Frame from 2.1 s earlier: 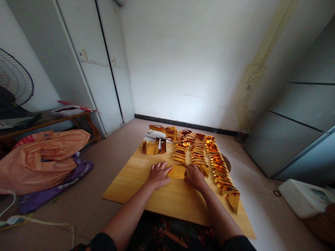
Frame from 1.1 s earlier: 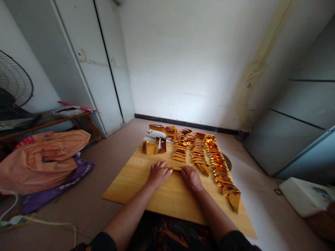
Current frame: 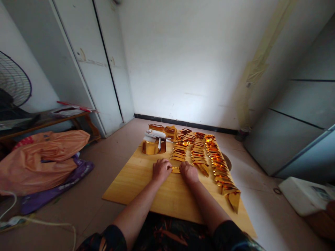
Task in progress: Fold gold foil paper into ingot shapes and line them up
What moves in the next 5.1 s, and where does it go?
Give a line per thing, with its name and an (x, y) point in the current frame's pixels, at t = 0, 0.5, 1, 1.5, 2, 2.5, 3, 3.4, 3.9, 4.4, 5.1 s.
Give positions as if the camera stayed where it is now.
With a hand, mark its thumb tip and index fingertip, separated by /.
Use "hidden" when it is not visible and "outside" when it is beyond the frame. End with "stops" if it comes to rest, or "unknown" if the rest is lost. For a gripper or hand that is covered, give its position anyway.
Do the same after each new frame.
right hand: (182, 166)/(182, 167) (182, 167)/(181, 167) (181, 170)/(181, 169) (179, 172)/(181, 169) (188, 172)/(184, 169) (188, 173)/(184, 169) (186, 172)/(183, 168) (187, 172)/(183, 170) (187, 172)/(184, 169) (187, 173)/(184, 171) (187, 175)/(184, 177)

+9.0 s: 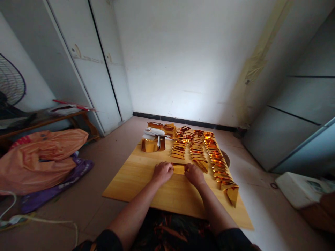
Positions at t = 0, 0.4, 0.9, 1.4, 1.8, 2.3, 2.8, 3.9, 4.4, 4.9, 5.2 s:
gold foil paper sheet: (179, 169) (179, 169) (180, 170) (179, 171) (179, 170) (179, 172) (179, 175) stops
left hand: (171, 171)/(173, 171) (171, 172)/(174, 170) (171, 174)/(173, 176) (171, 174)/(171, 168) (171, 175)/(174, 169) (168, 177)/(174, 176) (168, 180)/(175, 179) (173, 175)/(174, 176) (173, 175)/(173, 174) (176, 175)/(178, 176) (176, 176)/(177, 177)
right hand: (188, 172)/(186, 171) (188, 173)/(186, 171) (187, 177)/(187, 176) (189, 176)/(189, 169) (189, 177)/(186, 172) (191, 175)/(186, 176) (191, 178)/(187, 178) (186, 173)/(183, 160) (183, 173)/(181, 174) (183, 177)/(181, 176) (185, 176)/(185, 177)

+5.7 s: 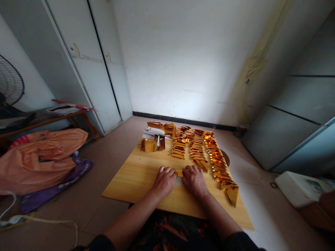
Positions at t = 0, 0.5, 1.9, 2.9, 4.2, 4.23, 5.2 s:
left hand: (176, 177)/(177, 177) (178, 182)/(179, 175) (174, 183)/(176, 177) (174, 181)/(174, 180) stops
right hand: (183, 176)/(183, 175) (190, 178)/(188, 176) (180, 186)/(179, 180) (181, 178)/(181, 180) (186, 177)/(182, 177) (186, 177)/(181, 177) (179, 179)/(182, 177)

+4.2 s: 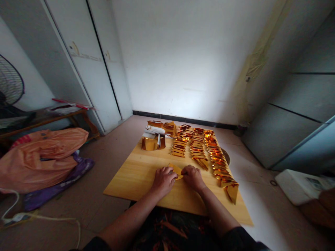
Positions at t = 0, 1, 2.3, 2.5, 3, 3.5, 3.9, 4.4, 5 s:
left hand: (174, 179)/(177, 178) (174, 178)/(177, 176) (167, 180)/(172, 179) (168, 182)/(172, 179) (169, 180)/(172, 179) stops
right hand: (187, 176)/(182, 175) (179, 177)/(182, 175) (175, 184)/(172, 182) (174, 184)/(173, 181) (173, 184)/(172, 181) (174, 181)/(172, 181) (174, 181)/(173, 180) (176, 180)/(175, 177) (180, 173)/(181, 164)

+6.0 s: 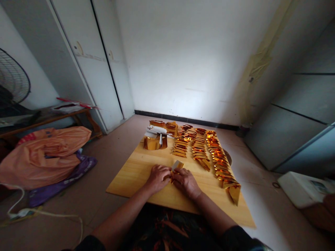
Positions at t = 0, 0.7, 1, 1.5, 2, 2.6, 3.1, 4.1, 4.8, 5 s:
left hand: (169, 178)/(171, 177) (167, 180)/(173, 180) (167, 180)/(173, 180) (166, 182)/(174, 178) (167, 182)/(175, 178) (168, 182)/(175, 179) (172, 174)/(174, 177) (167, 171)/(169, 174) stops
right hand: (173, 180)/(171, 179) (177, 176)/(175, 177) (177, 174)/(177, 176) (177, 174)/(178, 176) (178, 173)/(179, 175) (183, 174)/(179, 173) (181, 173)/(180, 175) (175, 179)/(176, 181) (175, 177)/(175, 175) (173, 176)/(174, 177)

